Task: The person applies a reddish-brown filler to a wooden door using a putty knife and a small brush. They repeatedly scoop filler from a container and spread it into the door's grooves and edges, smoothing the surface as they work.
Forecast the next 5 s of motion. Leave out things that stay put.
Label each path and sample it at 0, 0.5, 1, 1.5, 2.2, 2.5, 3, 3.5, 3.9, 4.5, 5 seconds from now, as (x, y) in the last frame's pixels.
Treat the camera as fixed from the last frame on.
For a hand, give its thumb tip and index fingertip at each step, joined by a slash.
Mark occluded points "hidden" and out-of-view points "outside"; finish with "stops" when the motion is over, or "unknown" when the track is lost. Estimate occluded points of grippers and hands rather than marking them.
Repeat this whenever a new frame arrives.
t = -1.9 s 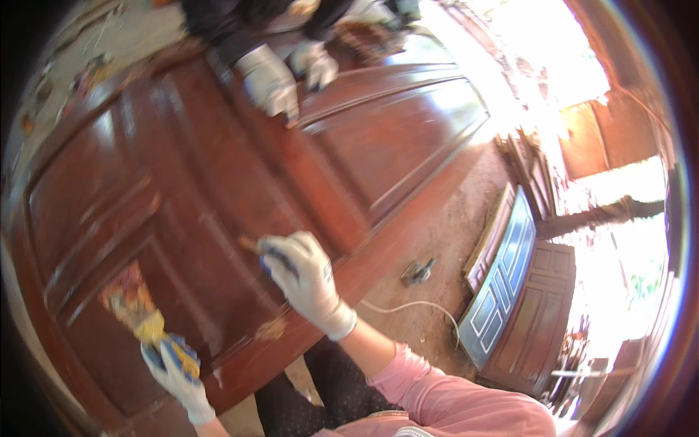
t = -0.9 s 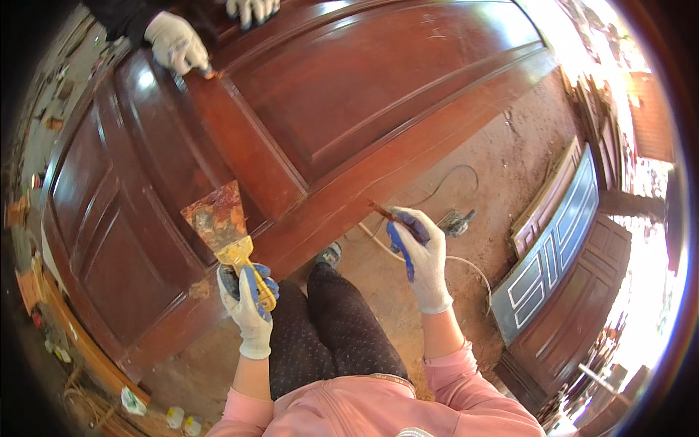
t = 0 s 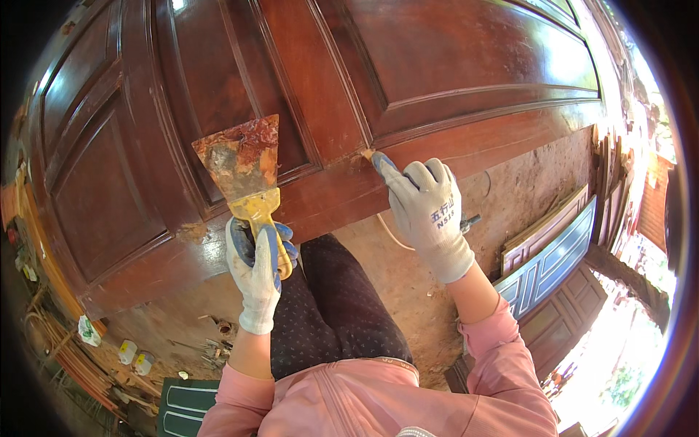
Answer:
wide putty knife with yellow handle: (251, 196) (250, 194) (250, 194) (254, 194) (256, 193) (254, 193) (257, 192) (258, 193) (259, 194) (270, 195) (279, 208)
small narrow filler scraper: (378, 163) (363, 168) (347, 177) (341, 180) (356, 183) (367, 180) (364, 184) (362, 169) (342, 170) (336, 169) (341, 176)
left hand: (262, 227)/(260, 217) (261, 228)/(259, 217) (266, 230)/(260, 216) (267, 229)/(262, 214) (269, 230)/(263, 214) (269, 229)/(263, 213) (269, 229)/(262, 210) (270, 228)/(266, 214) (271, 227)/(266, 214) (277, 228)/(277, 216) (277, 239)/(280, 231)
right hand: (395, 193)/(375, 163) (379, 201)/(360, 168) (368, 204)/(347, 176) (359, 209)/(343, 180) (376, 206)/(361, 173) (384, 206)/(368, 174) (381, 214)/(365, 184) (379, 202)/(361, 170) (370, 201)/(344, 170) (346, 206)/(339, 167) (347, 210)/(344, 177)

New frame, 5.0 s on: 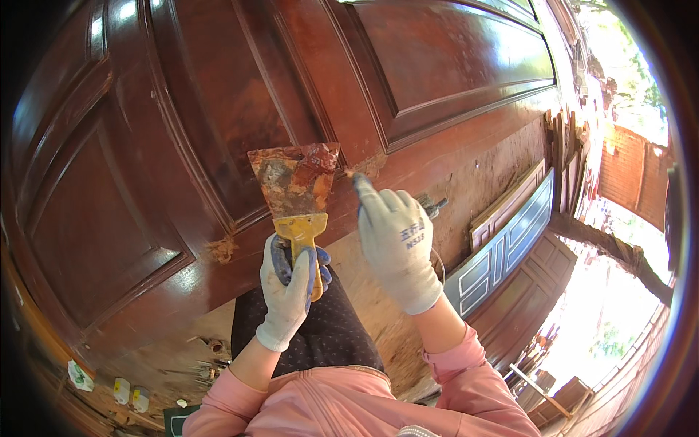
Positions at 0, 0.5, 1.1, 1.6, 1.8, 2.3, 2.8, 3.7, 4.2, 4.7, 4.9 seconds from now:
small narrow filler scraper: (356, 179) (344, 178) (348, 180) (371, 174) (373, 173) (353, 170) (369, 173) (369, 162) (360, 178) stops
right hand: (364, 210)/(359, 180) (357, 210)/(346, 178) (361, 207)/(352, 181) (376, 176)/(373, 173) (380, 179)/(381, 170) (366, 202)/(361, 178) (372, 182)/(372, 172) (382, 172)/(384, 164) (370, 208)/(362, 183) stops

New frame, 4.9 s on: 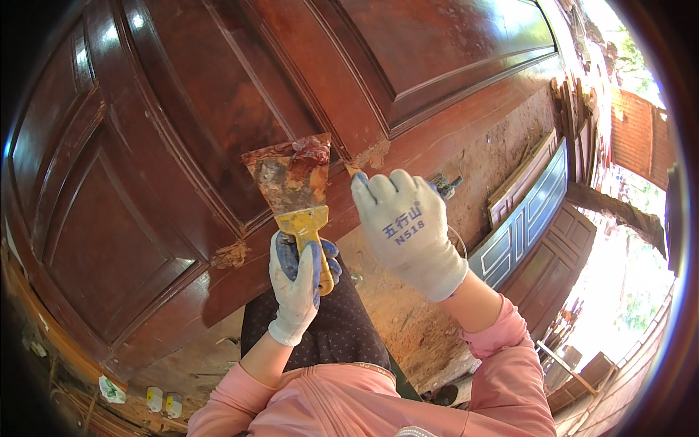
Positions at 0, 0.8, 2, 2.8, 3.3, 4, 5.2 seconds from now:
wide putty knife with yellow handle: (300, 211) (296, 209) (276, 235) (331, 221) (349, 189) (373, 183) (282, 200)
small narrow filler scraper: (356, 174) (354, 175) (367, 153) (440, 143) (413, 192) (417, 152) (396, 131)
left hand: (309, 244)/(305, 234) (306, 242)/(302, 230) (290, 275)/(283, 260) (342, 264)/(335, 245) (369, 223)/(357, 207) (392, 216)/(379, 201) (308, 222)/(298, 216)
right hand: (374, 209)/(364, 181) (377, 202)/(362, 179) (397, 162)/(393, 157) (428, 162)/(408, 128) (403, 202)/(393, 176) (424, 170)/(418, 145) (420, 136)/(402, 127)

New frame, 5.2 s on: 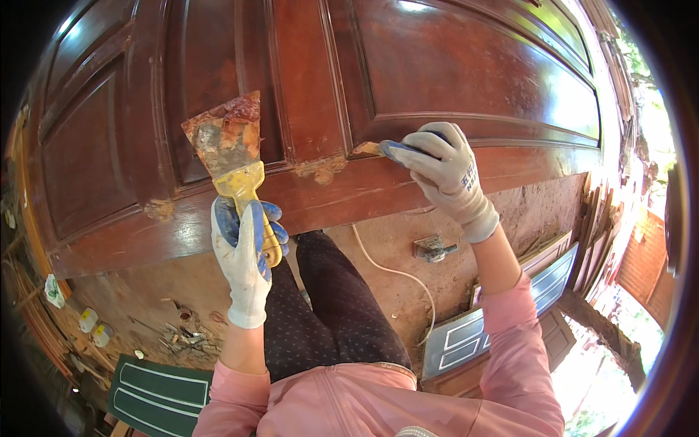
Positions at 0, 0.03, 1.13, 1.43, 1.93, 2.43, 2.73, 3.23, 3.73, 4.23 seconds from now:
wide putty knife with yellow handle: (237, 172) (238, 172) (235, 168) (234, 168) (232, 172) (244, 177) (260, 183) (269, 191) (261, 193) hidden
small narrow filler scraper: (382, 149) (382, 149) (368, 156) (373, 139) (381, 131) (370, 133) (365, 142) (379, 135) (366, 130) (362, 141)
left hand: (250, 203)/(248, 195) (251, 205)/(249, 198) (249, 201)/(246, 194) (249, 202)/(246, 195) (245, 203)/(242, 196) (256, 210)/(252, 201) (269, 215)/(262, 206) (276, 226)/(269, 214) (266, 230)/(261, 216) unknown
right hand: (408, 164)/(388, 145) (409, 165)/(388, 146) (398, 170)/(373, 156) (402, 157)/(379, 139) (409, 138)/(389, 125) (390, 127)/(382, 119) (386, 138)/(382, 134) (397, 123)/(391, 114) (381, 118)/(378, 108) (380, 132)/(378, 127)

